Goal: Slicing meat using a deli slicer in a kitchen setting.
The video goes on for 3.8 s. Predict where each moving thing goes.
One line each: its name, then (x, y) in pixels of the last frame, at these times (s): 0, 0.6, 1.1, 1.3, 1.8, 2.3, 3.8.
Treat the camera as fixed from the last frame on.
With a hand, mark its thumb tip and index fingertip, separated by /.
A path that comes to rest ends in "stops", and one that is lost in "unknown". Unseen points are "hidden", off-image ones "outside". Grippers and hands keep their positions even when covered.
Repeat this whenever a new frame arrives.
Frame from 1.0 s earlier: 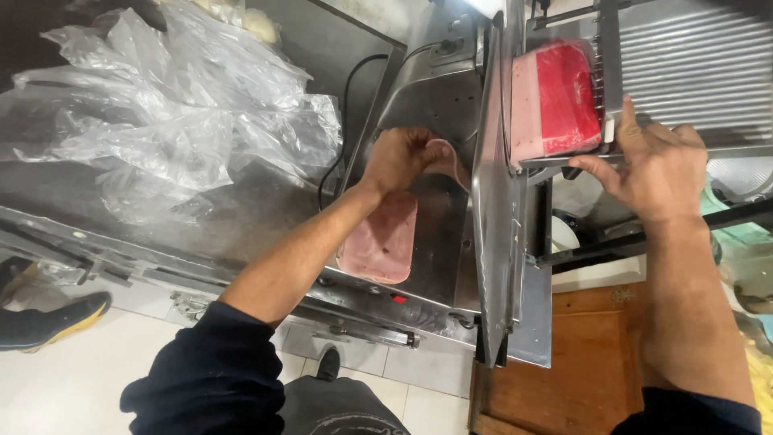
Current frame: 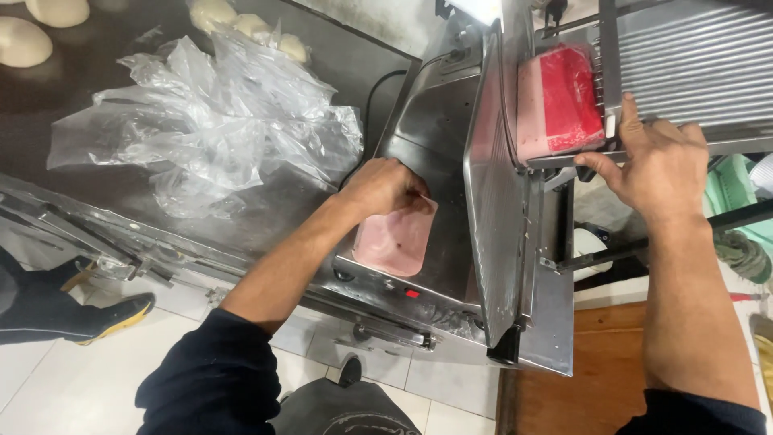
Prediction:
ham block in red wrapper: (559, 104) (554, 102) (548, 149) (543, 183) (537, 204) (539, 158) (553, 108)
ribbed metal slicer carriage: (679, 73) (665, 69) (674, 117) (675, 152) (663, 168) (638, 122) (664, 80)
thin pink ham slice: (396, 236) (397, 226) (388, 221) (388, 221) (388, 221) (388, 221) hidden
thin pink ham slice: hidden hidden hidden hidden hidden (482, 155) (385, 248)
left hand: (429, 213)/(424, 199) (399, 257)/(399, 225) (394, 240)/(397, 221) (398, 235)/(398, 216) (424, 190)/(422, 180) (472, 168)/(478, 143) (413, 230)/(414, 209)
right hand: (581, 163)/(636, 111) (578, 161)/(630, 106) (568, 211)/(623, 152) (570, 247)/(624, 192) (565, 276)/(616, 211) (559, 221)/(609, 151) (572, 170)/(631, 116)

